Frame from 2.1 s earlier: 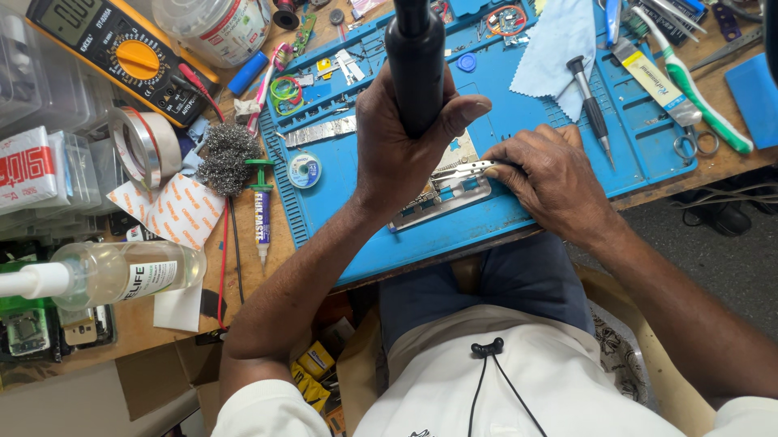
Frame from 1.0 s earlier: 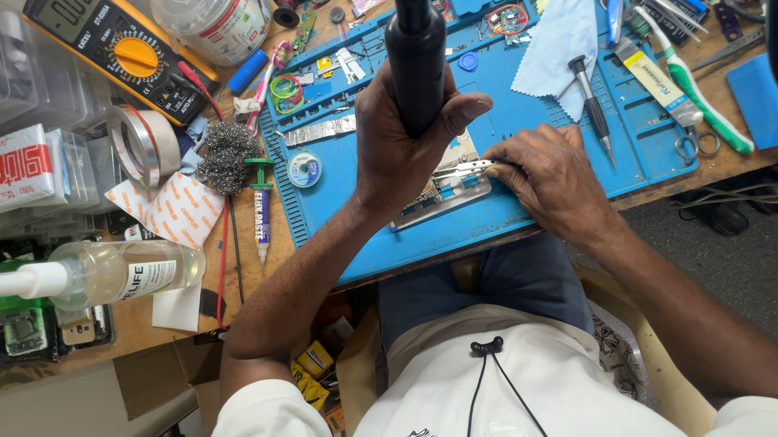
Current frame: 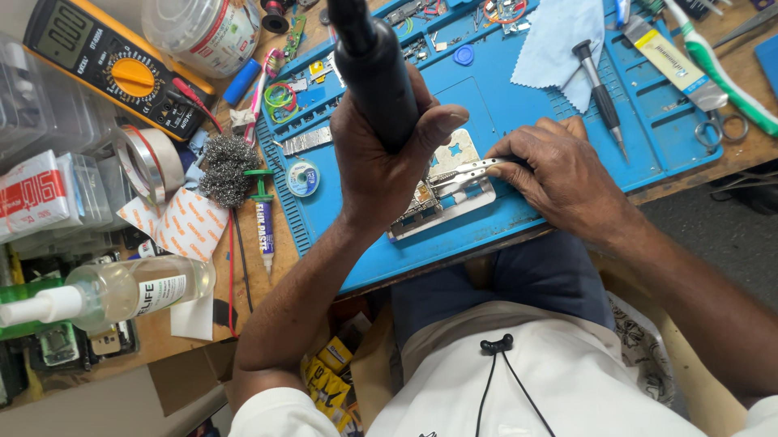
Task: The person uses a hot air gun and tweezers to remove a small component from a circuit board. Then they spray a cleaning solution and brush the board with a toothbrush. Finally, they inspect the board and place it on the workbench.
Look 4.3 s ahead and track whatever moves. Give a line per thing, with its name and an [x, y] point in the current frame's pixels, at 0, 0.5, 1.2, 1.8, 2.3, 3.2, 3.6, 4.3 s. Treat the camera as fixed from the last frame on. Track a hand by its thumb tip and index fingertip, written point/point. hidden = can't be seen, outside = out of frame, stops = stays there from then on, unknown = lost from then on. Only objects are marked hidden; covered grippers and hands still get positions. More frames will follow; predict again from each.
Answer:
black hot air gun: [377, 83] [367, 78] [367, 77] [368, 74] [369, 75] [361, 81] stops
left hand: [459, 119]/[430, 116] [442, 112]/[418, 108] [443, 110]/[419, 110] [443, 110]/[419, 105] [443, 110]/[419, 108] [438, 119]/[417, 116] stops

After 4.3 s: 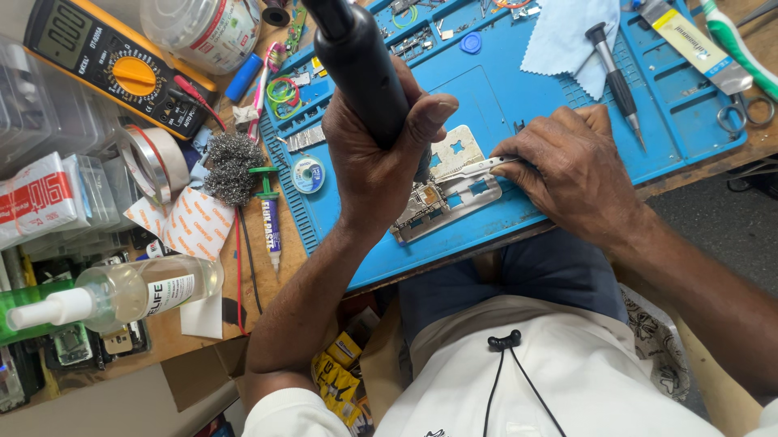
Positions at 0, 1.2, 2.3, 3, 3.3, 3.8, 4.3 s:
metal tweezers: [481, 165] [475, 166] [454, 177] [476, 158] [482, 154] stops
right hand: [494, 179]/[500, 157] [493, 169]/[500, 149] [494, 167]/[502, 164] [491, 168]/[499, 145] [496, 164]/[499, 145] stops

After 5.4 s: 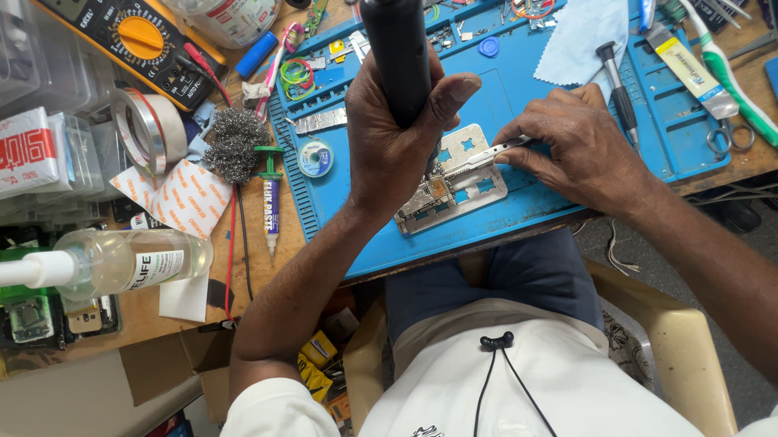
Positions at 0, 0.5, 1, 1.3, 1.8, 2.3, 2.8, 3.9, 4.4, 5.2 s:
black hot air gun: [399, 57] [397, 60] [394, 61] [394, 63] [395, 64] [398, 66] [396, 67] [397, 79] stops
left hand: [465, 97]/[440, 86] [462, 101]/[440, 93] [461, 101]/[437, 92] [460, 102]/[437, 90] [460, 105]/[439, 96] [463, 107]/[441, 97] [463, 109]/[439, 101] [467, 121]/[442, 113] stops

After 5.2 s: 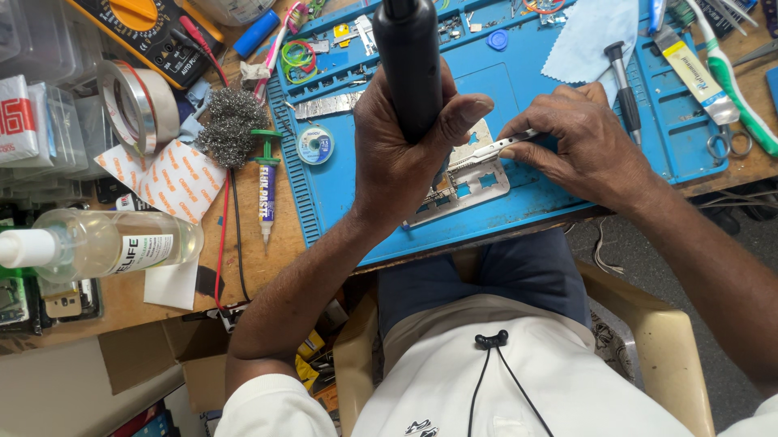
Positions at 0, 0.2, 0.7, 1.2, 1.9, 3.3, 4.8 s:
black hot air gun: [410, 68] [411, 67] [418, 74] [412, 70] [406, 71] [417, 85] [460, 70]
left hand: [478, 117]/[452, 104] [478, 116]/[452, 104] [485, 123]/[459, 110] [482, 119]/[453, 106] [479, 119]/[453, 108] [491, 130]/[466, 122] [524, 124]/[487, 105]
right hand: [508, 160]/[510, 146] [507, 161]/[508, 145] [506, 162]/[509, 145] [507, 161]/[510, 145] [502, 162]/[508, 150] [500, 167]/[508, 156] [494, 166]/[484, 123]

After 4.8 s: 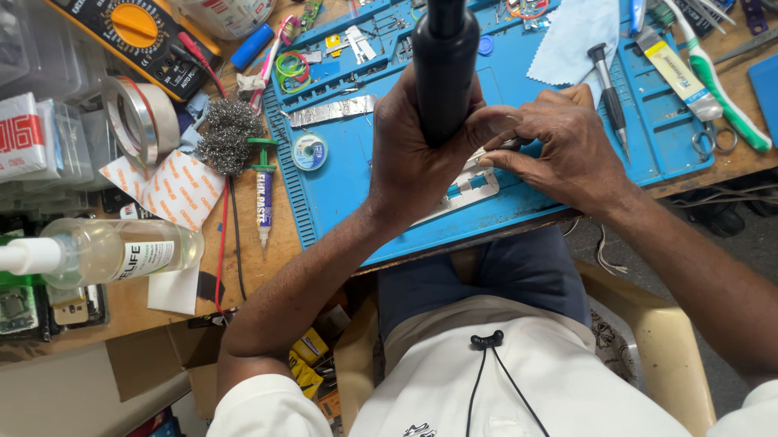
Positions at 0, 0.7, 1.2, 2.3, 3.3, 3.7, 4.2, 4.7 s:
black hot air gun: [444, 75] [454, 74] [456, 82] [406, 91] [397, 106] [364, 144] [343, 167] [347, 184]
metal tweezers: [489, 154] [491, 152] [494, 151] [486, 153] [503, 160] [511, 163] [533, 156] [504, 170]
left hand: [507, 126]/[472, 108] [507, 127]/[480, 104] [511, 134]/[478, 115] [478, 141]/[441, 125] [456, 163]/[388, 120] [430, 185]/[370, 140] [403, 205]/[349, 164] [398, 215]/[344, 185]
right hand: [486, 168]/[474, 126] [485, 167]/[475, 128] [486, 169]/[484, 136] [489, 165]/[496, 153] [505, 171]/[516, 159] [505, 174]/[518, 160] [537, 168]/[547, 154] [505, 179]/[517, 169]

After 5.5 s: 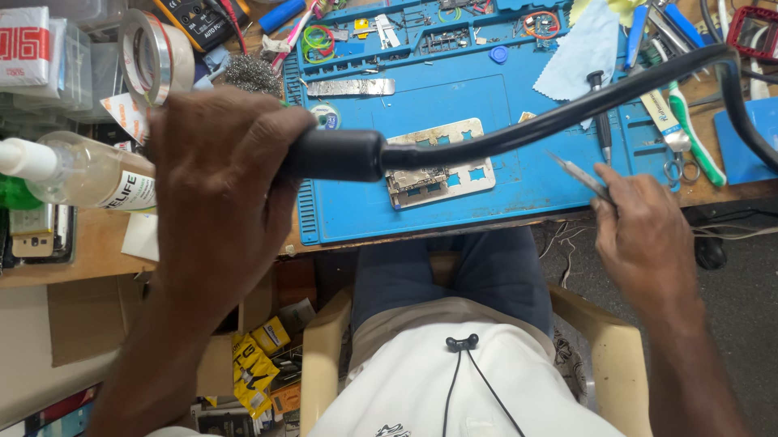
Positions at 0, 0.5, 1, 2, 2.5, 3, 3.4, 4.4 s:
metal tweezers: [585, 178] hidden hidden hidden hidden hidden [572, 127] [563, 127]
left hand: [290, 162]/[304, 120] [502, 162]/[571, 144] [598, 273]/[747, 276] [320, 205]/[289, 155] [366, 217]/[340, 165] [413, 217]/[374, 125] [413, 220]/[376, 130] [415, 230]/[377, 138]
right hand: [596, 204]/[598, 170] [702, 268]/[705, 239] [709, 296]/[752, 257] outside unknown

